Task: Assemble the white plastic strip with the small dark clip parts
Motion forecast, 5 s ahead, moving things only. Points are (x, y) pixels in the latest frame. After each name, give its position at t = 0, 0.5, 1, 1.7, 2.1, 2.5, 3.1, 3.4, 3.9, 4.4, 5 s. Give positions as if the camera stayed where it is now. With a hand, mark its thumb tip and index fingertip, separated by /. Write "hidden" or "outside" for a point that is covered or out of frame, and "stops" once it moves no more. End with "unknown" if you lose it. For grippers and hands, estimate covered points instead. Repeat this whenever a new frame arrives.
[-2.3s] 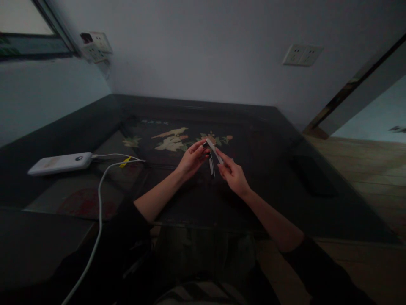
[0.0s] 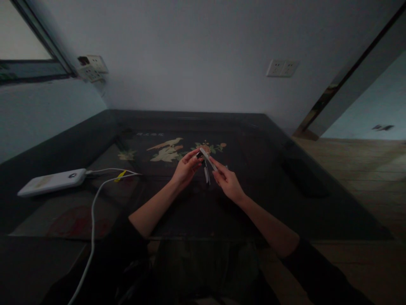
white plastic strip: (208, 159) (207, 160) (206, 160) (235, 154) (229, 160) (223, 161) (230, 163) (233, 168) (240, 184) stops
small dark clip-like razor cartridge: (199, 155) (199, 156) (198, 156) (202, 158) (205, 160) (207, 161) (209, 163) (210, 164) (211, 166) (214, 168) (218, 165)
left hand: (200, 157)/(198, 151) (199, 157)/(198, 151) (199, 157)/(198, 151) (201, 157)/(202, 155) (205, 159)/(206, 157) (207, 161)/(208, 159) (209, 164)/(210, 162) (210, 164)/(211, 163) (212, 167)/(212, 165) (213, 177)/(219, 165) (214, 174)/(216, 162)
right hand: (213, 172)/(208, 159) (212, 174)/(207, 160) (212, 174)/(207, 160) (236, 161)/(232, 157) (230, 165)/(228, 161) (226, 168)/(222, 163) (232, 168)/(230, 162) (228, 166)/(228, 159) (217, 178)/(219, 167) (212, 169)/(214, 173) (217, 164)/(219, 168)

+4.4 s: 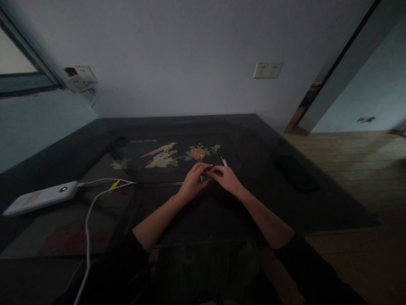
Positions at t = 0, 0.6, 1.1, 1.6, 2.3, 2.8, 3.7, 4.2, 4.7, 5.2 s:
left hand: (209, 179)/(213, 167) (209, 176)/(210, 164) (206, 178)/(211, 176) (207, 181)/(211, 180) (208, 182)/(212, 180) (209, 181)/(213, 175) stops
right hand: (207, 172)/(209, 176) (211, 166)/(213, 170) (214, 168)/(215, 169) (215, 172)/(216, 173) (215, 170)/(214, 170) (217, 174)/(215, 174) stops

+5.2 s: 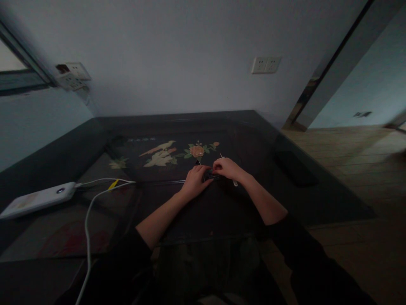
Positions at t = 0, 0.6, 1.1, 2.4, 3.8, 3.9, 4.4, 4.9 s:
small dark clip-like razor cartridge: (213, 172) (211, 172) (209, 163) (210, 155) (210, 154) (209, 154) (212, 151) (213, 149)
silver and black razor handle: hidden hidden (203, 178) (202, 174) (200, 163) (200, 161) (197, 155) (200, 157)
left hand: (211, 180)/(212, 170) (210, 177)/(210, 173) (205, 168)/(204, 167) (198, 167)/(199, 166) (202, 161)/(199, 165) stops
right hand: (214, 172)/(213, 172) (211, 174)/(212, 174) (211, 160)/(210, 167) (212, 154)/(207, 159) (212, 153)/(207, 157) (212, 153)/(207, 157) (214, 152)/(210, 152) (213, 155)/(211, 147)

